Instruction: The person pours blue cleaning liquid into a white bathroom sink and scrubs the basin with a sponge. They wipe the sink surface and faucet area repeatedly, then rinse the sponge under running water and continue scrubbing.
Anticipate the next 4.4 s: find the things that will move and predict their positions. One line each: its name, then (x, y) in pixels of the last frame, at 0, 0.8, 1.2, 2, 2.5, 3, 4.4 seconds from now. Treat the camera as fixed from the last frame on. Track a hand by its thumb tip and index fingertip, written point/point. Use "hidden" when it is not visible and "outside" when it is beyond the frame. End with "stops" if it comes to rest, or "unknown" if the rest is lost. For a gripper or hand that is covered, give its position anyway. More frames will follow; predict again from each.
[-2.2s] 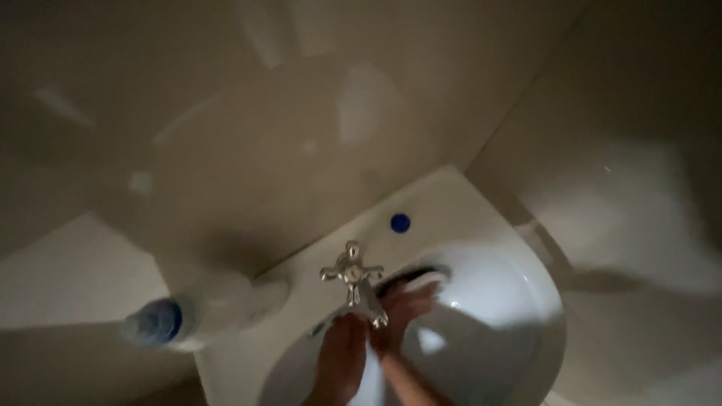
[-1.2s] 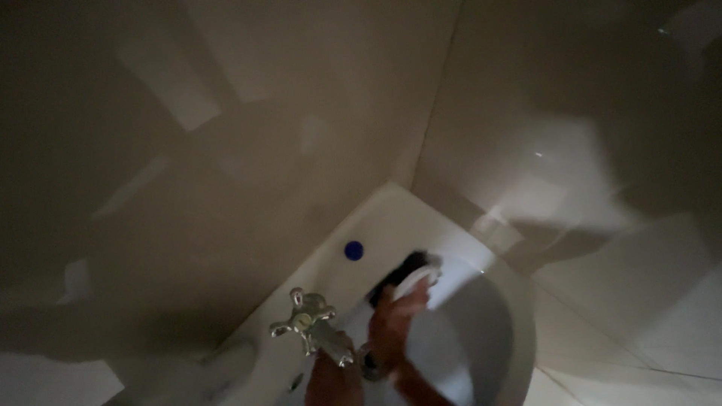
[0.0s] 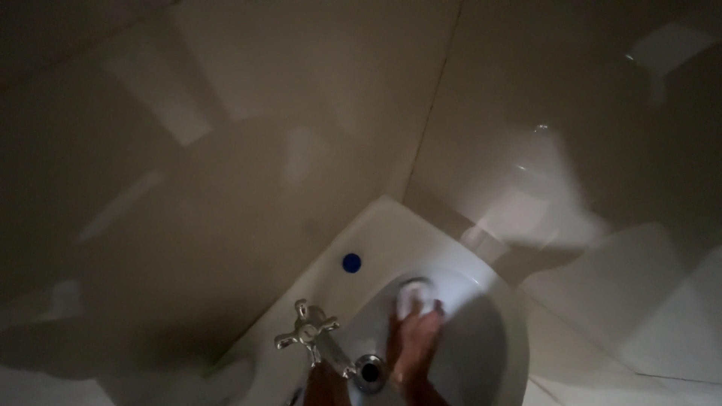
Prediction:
white scrub brush with dark bristles: (414, 302) (383, 327) (386, 345) hidden hidden (429, 285) (381, 231)
left hand: (341, 354)/(334, 342) (343, 365)/(332, 349) (327, 364)/(328, 359) (312, 363)/(317, 358) (346, 354)/(345, 350) (374, 322)/(376, 321) (371, 263)/(352, 240)
right hand: (398, 314)/(413, 303) (375, 349)/(379, 330) (381, 366)/(378, 350) outside outside (437, 309)/(410, 279) (385, 247)/(364, 220)

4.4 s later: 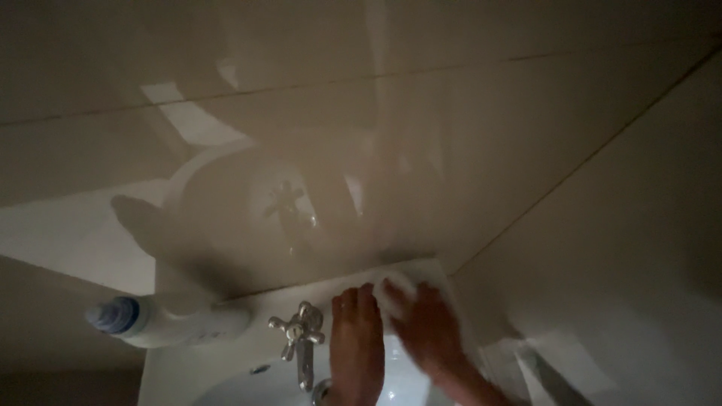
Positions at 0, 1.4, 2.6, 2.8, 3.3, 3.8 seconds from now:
white scrub brush with dark bristles: (399, 295) (365, 295) (432, 294) (425, 283) (427, 278) (425, 303)
small blue bottle cap: hidden (339, 293) (353, 293) (356, 290) (368, 295) (362, 293)
left hand: (370, 318)/(369, 287) (345, 304)/(339, 272) (358, 303)/(353, 269) (360, 300)/(357, 265) (370, 311)/(369, 277) (361, 307)/(365, 270)
right hand: (393, 311)/(392, 276) (350, 311)/(357, 284) (425, 316)/(412, 286) (426, 299)/(414, 267) (418, 309)/(409, 289) (428, 330)/(423, 309)

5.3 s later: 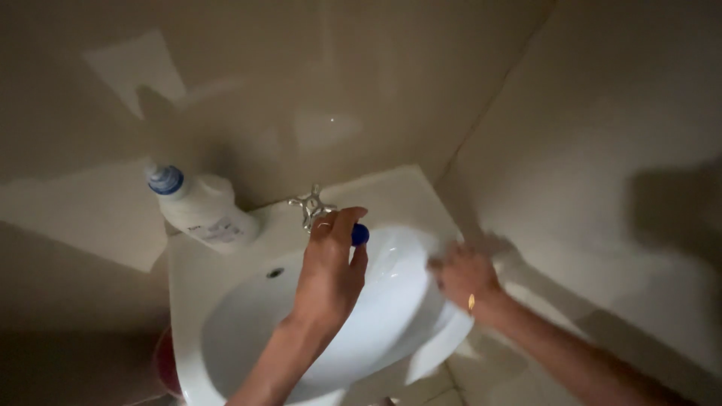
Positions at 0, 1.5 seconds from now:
white scrub brush with dark bristles: (449, 264) (393, 340)
small blue bottle cap: (359, 235) (223, 288)
left hand: (357, 249)/(360, 215) (228, 300)/(224, 264)
right hand: (442, 281)/(431, 266) (373, 366)/(375, 343)

